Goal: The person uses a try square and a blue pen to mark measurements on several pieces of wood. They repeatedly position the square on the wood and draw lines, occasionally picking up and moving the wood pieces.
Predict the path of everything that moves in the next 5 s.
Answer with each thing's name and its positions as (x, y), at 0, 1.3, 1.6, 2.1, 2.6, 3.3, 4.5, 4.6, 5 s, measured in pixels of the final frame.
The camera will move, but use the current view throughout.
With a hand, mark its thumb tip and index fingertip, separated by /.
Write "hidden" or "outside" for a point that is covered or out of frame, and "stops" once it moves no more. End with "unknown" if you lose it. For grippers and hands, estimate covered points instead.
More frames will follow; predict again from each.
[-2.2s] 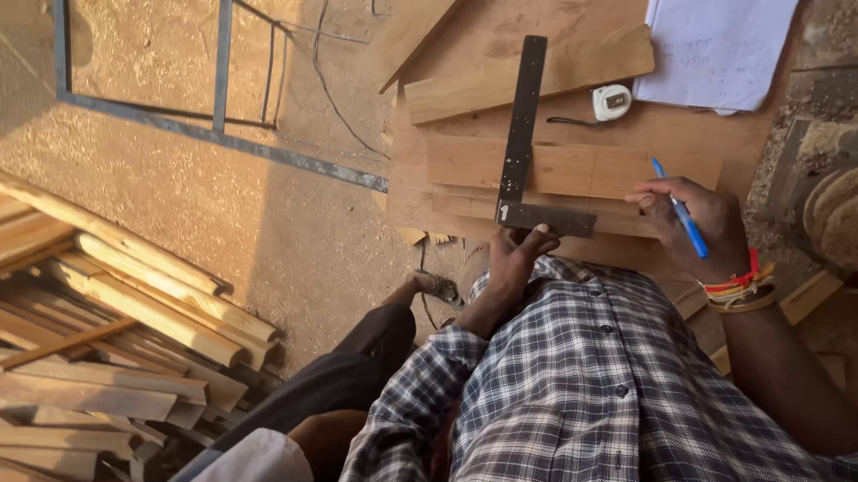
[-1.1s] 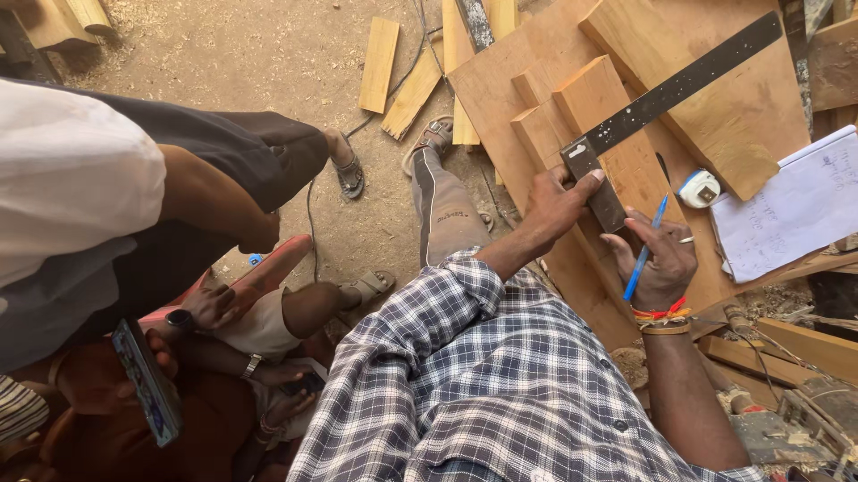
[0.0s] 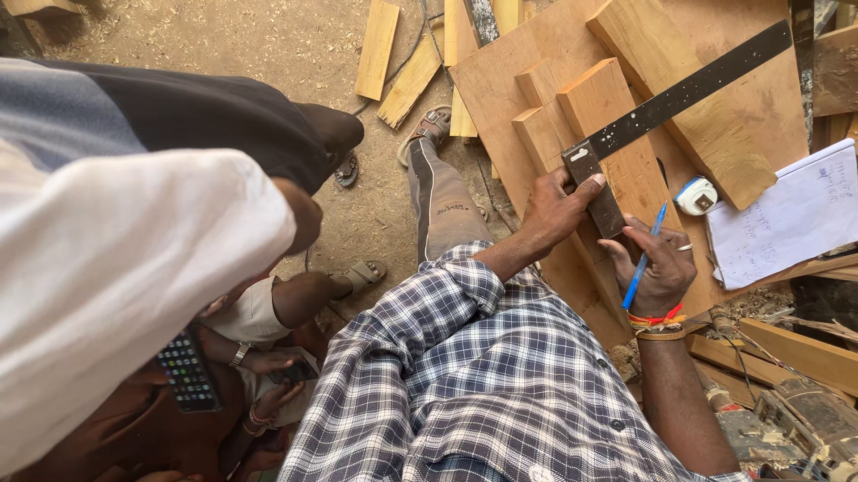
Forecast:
black try square: (650, 114) (684, 99) (656, 121) (681, 299) (607, 381) (647, 356) (716, 196) (705, 197) (706, 200)
blue pen: (645, 257) (625, 125) (728, 98) (691, 319) (606, 396) (654, 376) (768, 368) (749, 384) (746, 396)
wide reddish-brown wooden plank: (630, 174) (630, 174) (630, 174) (630, 174) (692, 251) (615, 203) (656, 192) stops
left hand: (598, 180)/(594, 182) (605, 180)/(600, 184) (606, 188)/(599, 189) (650, 249)/(644, 233) (715, 321)/(816, 302) (563, 129)/(618, 74) (617, 243)/(644, 226) (608, 241)/(634, 225) (606, 241)/(637, 230)
right hand: (602, 242)/(627, 230) (612, 118)/(617, 124) (695, 77)/(688, 79) (655, 303)/(678, 304) (607, 373)/(609, 387) (643, 350)/(648, 367) (748, 333)/(771, 344) (740, 348)/(748, 361) (739, 363)/(744, 375)

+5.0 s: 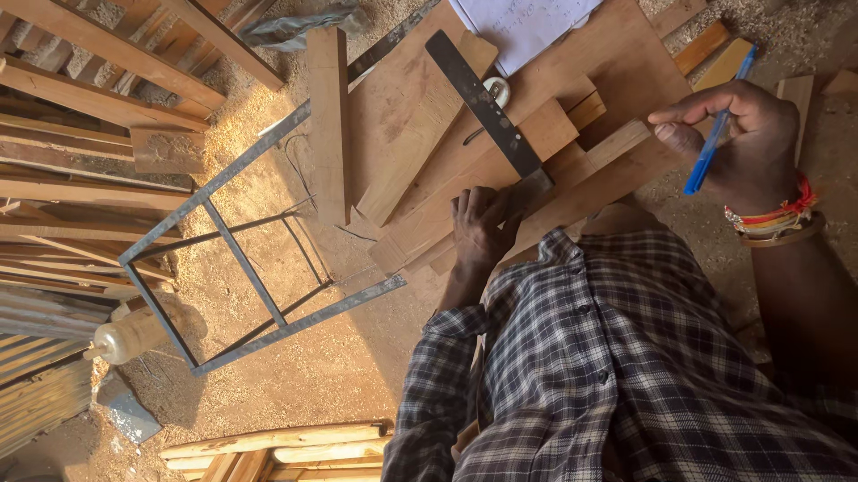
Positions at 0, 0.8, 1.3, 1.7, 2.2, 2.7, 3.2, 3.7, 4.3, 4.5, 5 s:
black try square: (492, 119) (489, 119) (493, 120) (493, 120) (491, 122) (500, 116) (504, 111) (493, 125) (418, 181) (405, 194) (390, 190)
blue pen: (720, 120) (717, 122) (696, 128) (702, 128) (610, 149) (571, 152) (554, 90) (645, 162) (511, 192) (496, 225) (487, 209)
left hand: (521, 214)/(510, 191) (519, 215)/(508, 190) (521, 216)/(511, 191) (522, 216)/(509, 193) (520, 218)/(507, 194) (526, 219)/(512, 197) (529, 213)/(515, 197) (524, 218)/(503, 196) (468, 230)/(474, 221) (468, 220)/(474, 213) (448, 223)/(454, 215)
right hand: (663, 130)/(688, 119) (670, 122)/(685, 121) (655, 122)/(664, 125) (669, 113)/(646, 109) (582, 145)/(573, 141) (549, 153)/(542, 141) (535, 109)/(542, 117) (604, 150)/(595, 147) (509, 225)/(486, 197) (503, 250)/(474, 232) (494, 234)/(469, 222)

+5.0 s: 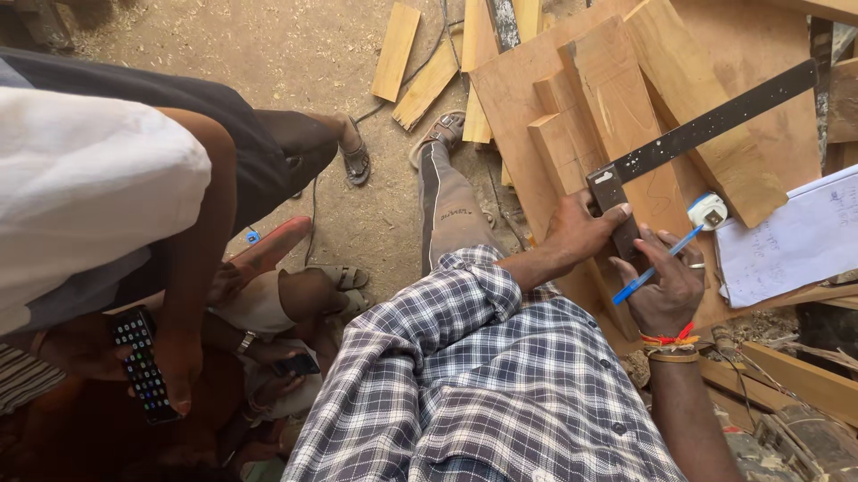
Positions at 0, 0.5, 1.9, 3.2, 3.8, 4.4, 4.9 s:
black try square: (677, 142) (681, 139) (674, 133) (675, 99) (694, 84) (662, 106) (689, 95)
blue pen: (658, 264) (674, 260) (722, 135) (670, 226) (690, 97) (731, 56) (694, 129)
left hand: (623, 210)/(614, 205) (630, 208)/(620, 204) (634, 197)/(622, 194) (622, 173)/(613, 172) (622, 173)/(614, 171) (624, 170)/(615, 171) (629, 178)/(619, 178)
right hand: (613, 261)/(638, 241) (637, 252)/(656, 234) (698, 120)/(696, 120) (635, 215)/(649, 199) (651, 96)/(643, 101) (676, 67)/(674, 80) (660, 118)/(653, 112)

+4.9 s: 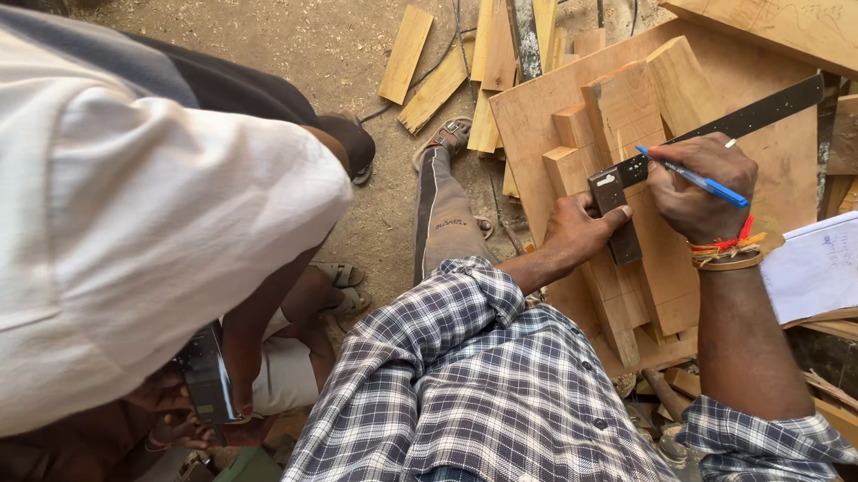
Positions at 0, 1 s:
black try square: (690, 141) (577, 47)
blue pen: (694, 177) (691, 344)
left hand: (626, 213)/(616, 211) (537, 111)/(535, 115)
right hand: (663, 161)/(657, 155) (698, 321)/(696, 305)

